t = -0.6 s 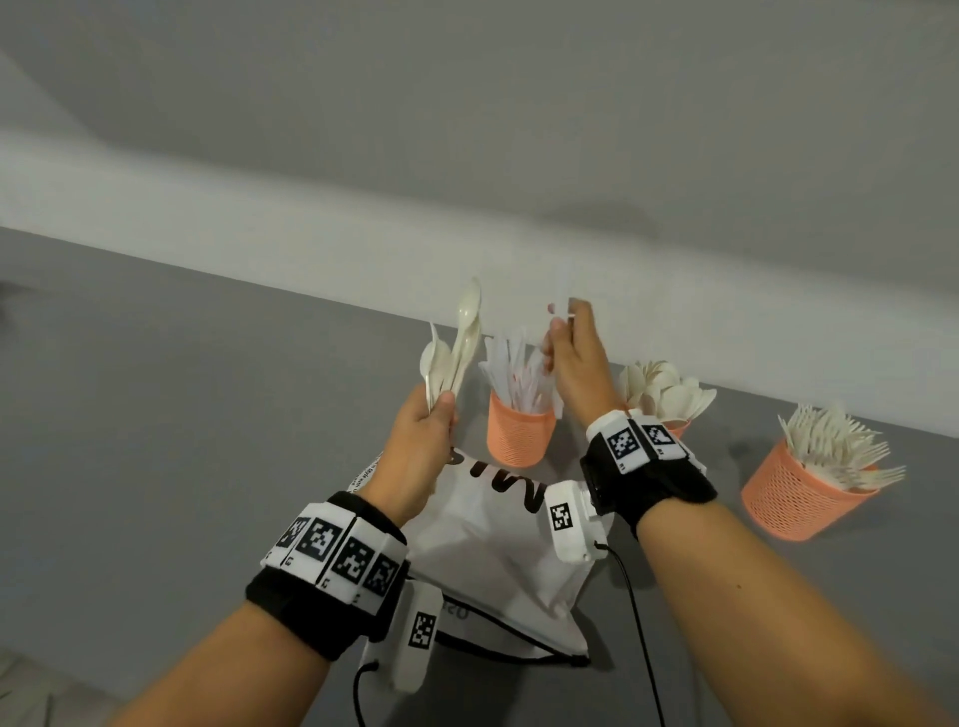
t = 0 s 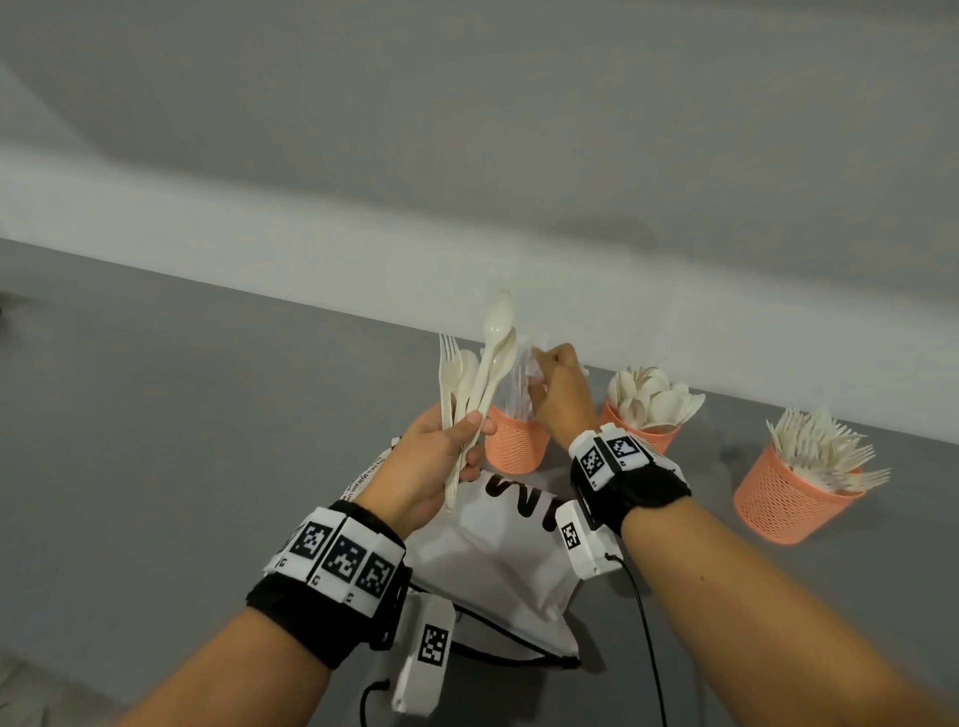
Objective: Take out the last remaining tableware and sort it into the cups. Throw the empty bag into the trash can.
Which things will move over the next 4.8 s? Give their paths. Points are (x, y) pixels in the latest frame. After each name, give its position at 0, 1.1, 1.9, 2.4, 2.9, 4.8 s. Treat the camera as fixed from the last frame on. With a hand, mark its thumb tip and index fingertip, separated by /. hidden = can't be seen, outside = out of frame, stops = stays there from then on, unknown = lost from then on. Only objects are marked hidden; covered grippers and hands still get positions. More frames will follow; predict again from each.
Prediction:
white plastic fork: (448, 382) (903, 428) hidden hidden hidden hidden
bunch of white plastic spoons: (479, 387) (690, 442) (728, 474) (696, 433) hidden hidden
left hand: (477, 412)/(490, 418) (688, 468)/(720, 475) (741, 487)/(751, 521) (695, 471)/(694, 432) unknown
right hand: (535, 374)/(532, 355) outside/(940, 354) (712, 443)/(708, 428) (656, 439)/(697, 383) unknown

